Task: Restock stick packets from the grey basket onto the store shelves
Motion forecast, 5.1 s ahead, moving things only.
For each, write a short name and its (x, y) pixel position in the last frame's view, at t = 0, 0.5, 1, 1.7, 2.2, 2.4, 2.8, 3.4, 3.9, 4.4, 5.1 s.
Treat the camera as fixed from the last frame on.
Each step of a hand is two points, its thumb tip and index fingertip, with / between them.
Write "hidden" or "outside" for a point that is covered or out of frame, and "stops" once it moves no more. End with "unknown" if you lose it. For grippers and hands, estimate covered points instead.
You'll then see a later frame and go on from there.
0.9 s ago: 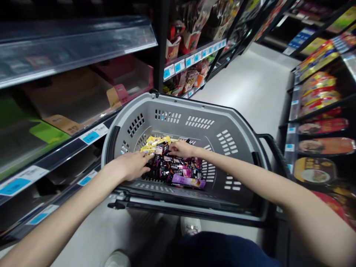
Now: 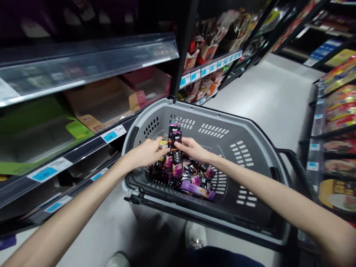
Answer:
black and purple stick packet: (170, 151) (167, 146) (166, 149) (167, 153) (167, 152) (167, 152) (167, 152) (169, 146) (171, 139) (173, 142) (169, 150)
black and purple stick packet: (177, 154) (178, 152) (180, 151) (179, 154) (180, 153) (180, 153) (180, 153) (195, 161) (196, 163) (193, 163) (194, 156)
left hand: (169, 149)/(166, 143) (172, 145)/(174, 136) (171, 135)/(172, 142) (170, 133)/(171, 147) (170, 133)/(170, 146) (170, 133)/(170, 147) (170, 133)/(170, 147) (164, 125)/(170, 134) (161, 120)/(167, 129) (173, 137)/(171, 133) (172, 140)/(170, 137)
right hand: (175, 143)/(171, 147) (176, 140)/(171, 144) (180, 135)/(178, 145) (181, 135)/(180, 148) (182, 136)/(179, 148) (182, 135)/(179, 148) (181, 136)/(179, 148) (183, 136)/(180, 145) (179, 143)/(178, 150) (170, 157)/(171, 150) (175, 147)/(180, 146)

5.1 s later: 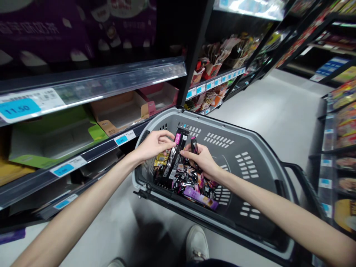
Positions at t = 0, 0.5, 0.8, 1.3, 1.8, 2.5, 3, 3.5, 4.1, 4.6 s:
black and purple stick packet: (175, 155) (169, 161) (169, 161) (171, 162) (174, 158) (186, 136) stops
black and purple stick packet: (198, 162) (197, 163) (197, 163) (199, 160) (199, 159) (211, 151) stops
left hand: (178, 145)/(176, 142) (179, 153)/(179, 150) (179, 155)/(180, 153) (174, 157)/(182, 153) (180, 149)/(183, 146) (178, 146)/(178, 141) (172, 135)/(174, 132) (171, 134)/(173, 132) (171, 134)/(172, 134) (168, 127)/(171, 132)
right hand: (180, 152)/(186, 152) (181, 150)/(183, 150) (182, 152)/(184, 151) (185, 150)/(187, 148) (185, 149)/(187, 147) (200, 133)/(211, 140) (205, 130)/(212, 139) (206, 134)/(215, 142) stops

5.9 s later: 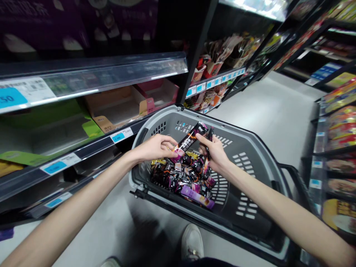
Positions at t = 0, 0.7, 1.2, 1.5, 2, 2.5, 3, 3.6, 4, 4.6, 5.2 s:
black and purple stick packet: (189, 141) (181, 138) (181, 140) (180, 136) (181, 137) (183, 138) (183, 135) (183, 133) (181, 130) (178, 128) (176, 123)
black and purple stick packet: (208, 152) (198, 151) (188, 148) (188, 146) (194, 139) (197, 139) (197, 139) (196, 139) (195, 137) (192, 135) (191, 131)
left hand: (181, 157)/(179, 149) (179, 149)/(176, 139) (174, 148)/(179, 150) (176, 145)/(178, 148) (181, 151)/(179, 154) (180, 150)/(181, 154) (178, 148)/(180, 148) (176, 147)/(177, 146) (178, 145)/(178, 143) (172, 135)/(168, 132) (176, 139)/(176, 129)
right hand: (196, 135)/(202, 139) (203, 130)/(196, 139) (196, 133)/(189, 139) (195, 140)/(193, 137) (188, 143)/(189, 143) (184, 147)/(189, 149) (184, 151)/(186, 147) (183, 153)/(183, 147) (184, 150)/(185, 145) (189, 144)/(192, 142) (188, 144)/(190, 136)

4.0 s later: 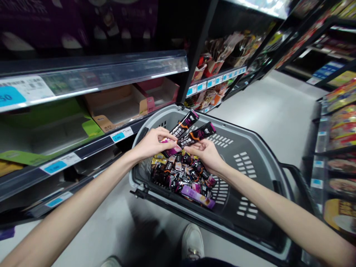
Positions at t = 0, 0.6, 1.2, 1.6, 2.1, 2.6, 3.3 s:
black and purple stick packet: (181, 129) (178, 127) (177, 123) (175, 122) (175, 126) (176, 128) (173, 127)
black and purple stick packet: (195, 136) (192, 134) (192, 131) (192, 131) (191, 131) (190, 133) (190, 137)
left hand: (178, 145)/(178, 143) (172, 135)/(168, 132) (176, 138)/(176, 129) (174, 140)/(172, 131) (172, 143)/(172, 134) stops
right hand: (184, 150)/(185, 145) (190, 143)/(193, 141) (189, 144)/(190, 136) (188, 146)/(190, 138) (188, 146)/(189, 138) (189, 142)/(191, 138) (189, 141)/(191, 137)

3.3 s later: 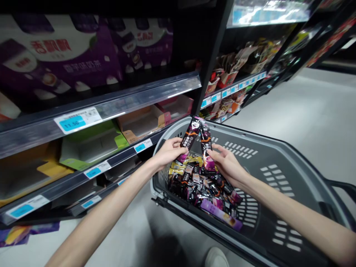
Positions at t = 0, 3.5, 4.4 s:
black and purple stick packet: (190, 138) (183, 141) (129, 118)
black and purple stick packet: (207, 147) (187, 141) (134, 122)
left hand: (189, 151)/(189, 145) (165, 118)/(173, 125) (115, 86)/(115, 85)
right hand: (207, 151)/(208, 147) (197, 153)/(194, 140) (150, 157)/(150, 119)

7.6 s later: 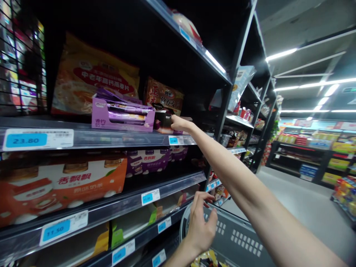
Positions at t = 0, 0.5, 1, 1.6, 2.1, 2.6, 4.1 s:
left hand: (213, 210)/(215, 201) (214, 213)/(217, 203) (220, 217)/(223, 208) (228, 229)/(233, 221) outside outside outside
right hand: (172, 127)/(168, 128) (170, 128)/(166, 130) (168, 125)/(166, 127) (171, 123)/(169, 126) (228, 218)/(221, 220) unknown

